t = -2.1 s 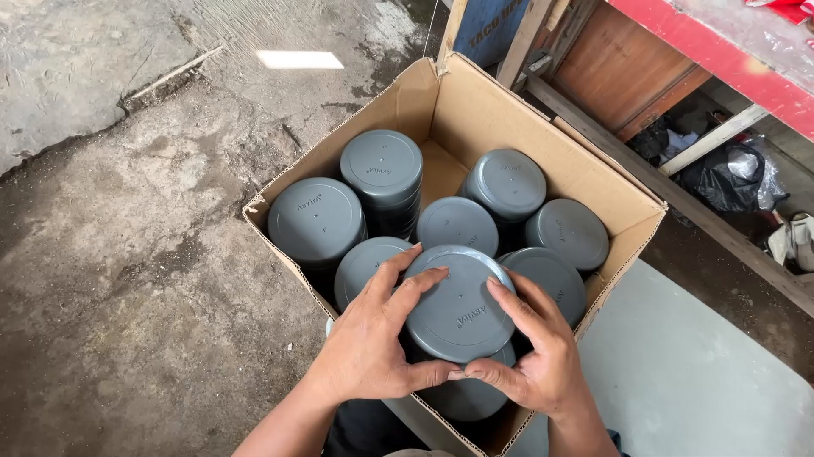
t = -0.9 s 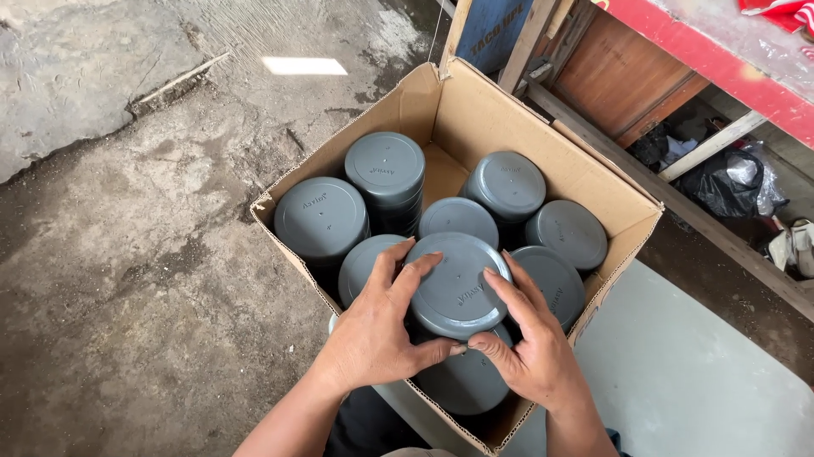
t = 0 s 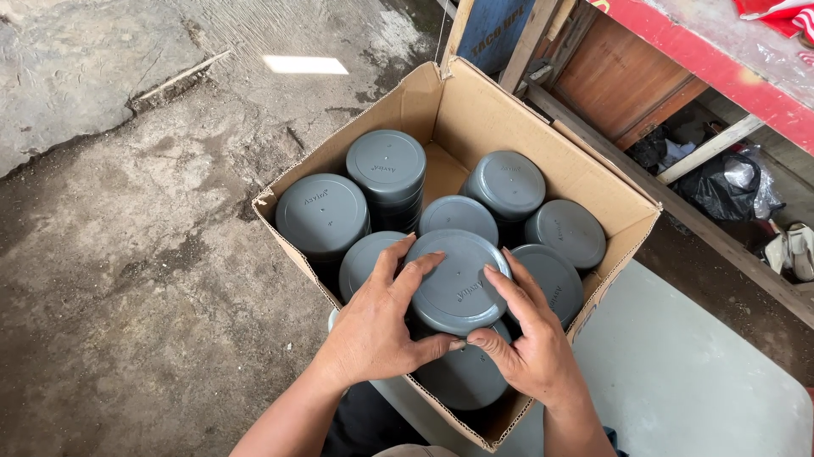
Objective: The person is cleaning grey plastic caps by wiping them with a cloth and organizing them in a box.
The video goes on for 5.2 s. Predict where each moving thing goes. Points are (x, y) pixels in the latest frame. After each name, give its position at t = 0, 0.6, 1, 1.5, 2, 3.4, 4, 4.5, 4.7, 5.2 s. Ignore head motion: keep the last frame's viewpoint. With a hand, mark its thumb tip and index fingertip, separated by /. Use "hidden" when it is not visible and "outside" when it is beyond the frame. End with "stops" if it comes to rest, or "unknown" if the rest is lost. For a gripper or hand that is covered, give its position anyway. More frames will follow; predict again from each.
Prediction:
grey plastic cap: (455, 281) (457, 281) (456, 281) (464, 278) (466, 274) (476, 179) (470, 223) stops
left hand: (459, 348)/(439, 255) (460, 349)/(439, 257) (460, 349)/(438, 257) (467, 346)/(447, 251) (468, 343)/(443, 243) (451, 211)/(463, 134) (456, 237)/(463, 176) (461, 245)/(467, 178) (465, 243)/(470, 168) (460, 214)/(470, 171)
right hand: (475, 337)/(489, 269) (475, 341)/(491, 270) (476, 339)/(491, 268) (486, 337)/(503, 267) (493, 328)/(511, 264) (485, 219)/(494, 140) (479, 261)/(481, 182) (485, 276)/(482, 180) (484, 266)/(483, 174) (483, 245)/(483, 181)

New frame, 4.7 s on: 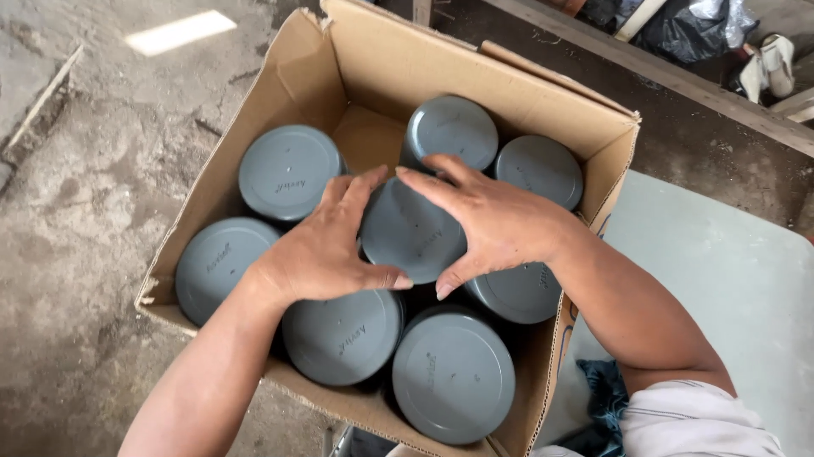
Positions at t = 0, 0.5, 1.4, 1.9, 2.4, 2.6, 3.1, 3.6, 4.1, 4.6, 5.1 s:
grey plastic cap: hidden hidden hidden hidden hidden outside outside outside outside outside (702, 433)
left hand: (406, 283)/(385, 169) (389, 246)/(382, 181) (679, 378)/(707, 321) outside outside outside outside outside outside outside outside/(678, 391)
right hand: (441, 298)/(404, 170) (431, 275)/(406, 184) (696, 352)/(720, 310) outside outside outside outside outside outside outside (727, 422)/(730, 379)

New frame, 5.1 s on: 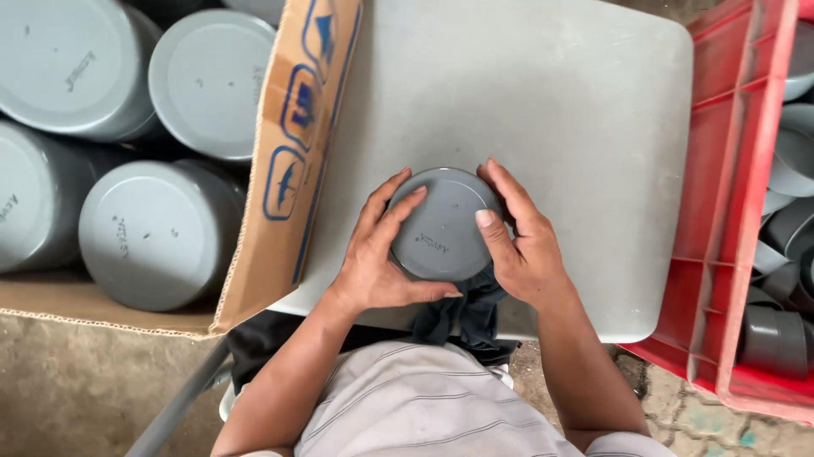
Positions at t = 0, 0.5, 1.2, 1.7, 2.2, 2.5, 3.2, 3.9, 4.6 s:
grey plastic cap: (445, 226) (385, 203) (375, 213) (378, 210) (378, 265) (371, 298) (366, 294) (369, 290) (353, 301)
dark teal cloth: (466, 317) (460, 281) (433, 256) (435, 253) (436, 294) (427, 306) (432, 308) (425, 303) (427, 299)
left hand: (458, 294)/(420, 186) (414, 261)/(357, 173) (398, 270)/(374, 182) (397, 262)/(371, 187) (399, 311)/(373, 230) (391, 342)/(376, 262) (389, 337)/(367, 257) (386, 333)/(370, 282) (385, 331)/(374, 300)
right hand: (487, 213)/(493, 165) (454, 257)/(462, 228) (387, 230)/(399, 195) (388, 211)/(393, 179) (398, 262)/(401, 231) (402, 286)/(400, 261) (405, 283)/(402, 260) (401, 278)/(412, 263) (399, 260)/(392, 238)

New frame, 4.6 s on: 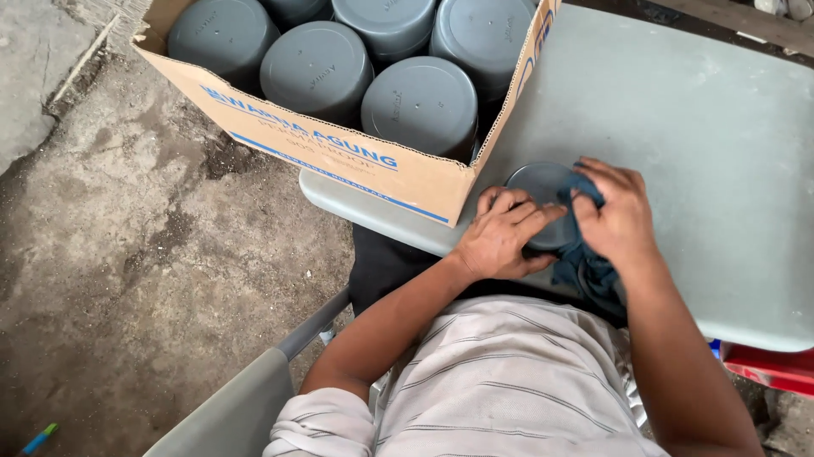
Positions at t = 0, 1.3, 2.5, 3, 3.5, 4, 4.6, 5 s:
grey plastic cap: (544, 206) (544, 208) (549, 220) (550, 222) (549, 214) stops
dark teal cloth: (584, 248) (583, 253) (568, 221) (578, 255) (570, 251) (569, 221) (564, 232) (567, 238)
left hand: (553, 257)/(562, 209) (548, 258)/(560, 193) (547, 271)/(549, 217) (545, 275)/(557, 225) (549, 275)/(557, 214) (554, 277)/(556, 214) (547, 268)/(556, 207) (546, 261)/(554, 217)
right hand: (575, 191)/(574, 169) (561, 198)/(562, 166) (558, 219)/(566, 187) (559, 209)/(562, 178) (560, 214)/(567, 182) (562, 222)/(569, 189) (562, 234)/(567, 202) (563, 218)/(565, 184)

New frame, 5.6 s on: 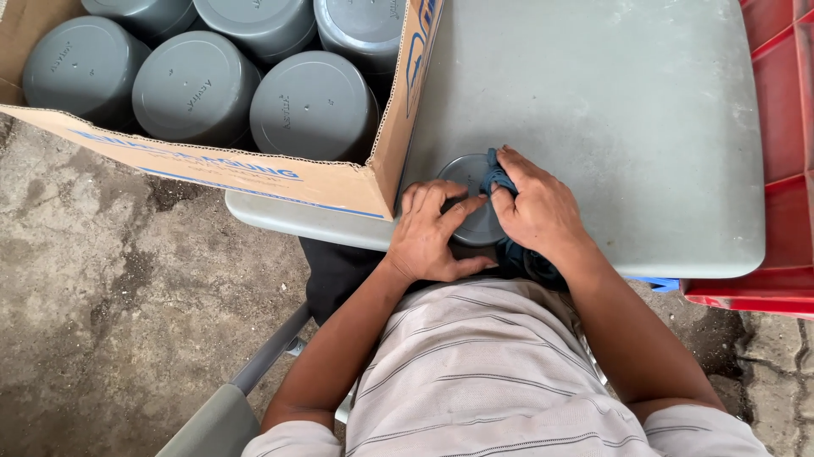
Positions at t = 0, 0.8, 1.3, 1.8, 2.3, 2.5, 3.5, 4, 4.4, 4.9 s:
dark teal cloth: (504, 216) (501, 214) (503, 210) (503, 210) (495, 205) (486, 208) (504, 208) (515, 210) (491, 204) (494, 208)
left hand: (489, 260)/(484, 200) (488, 255)/(478, 194) (484, 243)/(477, 185) (485, 244)/(477, 184) (489, 241)/(473, 182) (487, 244)/(468, 183) (482, 240)/(472, 174) (486, 256)/(478, 190) (489, 248)/(472, 192) (484, 244)/(484, 184)
right hand: (496, 187)/(499, 152) (494, 195)/(489, 170) (497, 188)/(487, 160) (496, 190)/(489, 161) (497, 193)/(485, 166) (490, 214)/(479, 188) (501, 183)/(490, 162) (504, 182)/(496, 159) (489, 213)/(490, 183) (493, 208)/(492, 177)

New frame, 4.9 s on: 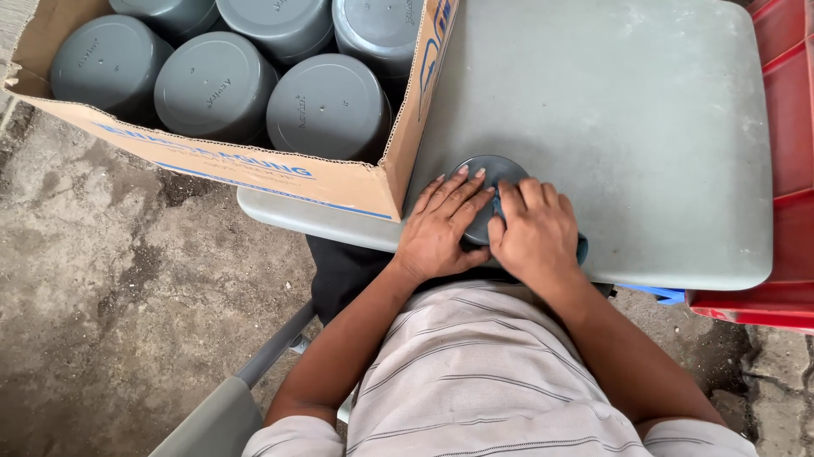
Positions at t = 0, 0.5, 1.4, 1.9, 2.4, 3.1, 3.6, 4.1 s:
dark teal cloth: (501, 213) (515, 209) (496, 216) (502, 210) (487, 223) (500, 215) (501, 222) (511, 215)
left hand: (490, 248)/(493, 189) (490, 251)/(493, 197) (495, 249)/(484, 189) (490, 251)/(486, 183) (489, 251)/(480, 182) (498, 254)/(484, 182) (495, 249)/(482, 203) (495, 247)/(492, 184)
right hand: (500, 213)/(500, 183) (512, 191)/(513, 164) (495, 227)/(490, 199) (498, 203)/(492, 174) (489, 233)/(478, 209) (502, 219)/(492, 197) (506, 232)/(492, 207) (509, 218)/(504, 193)

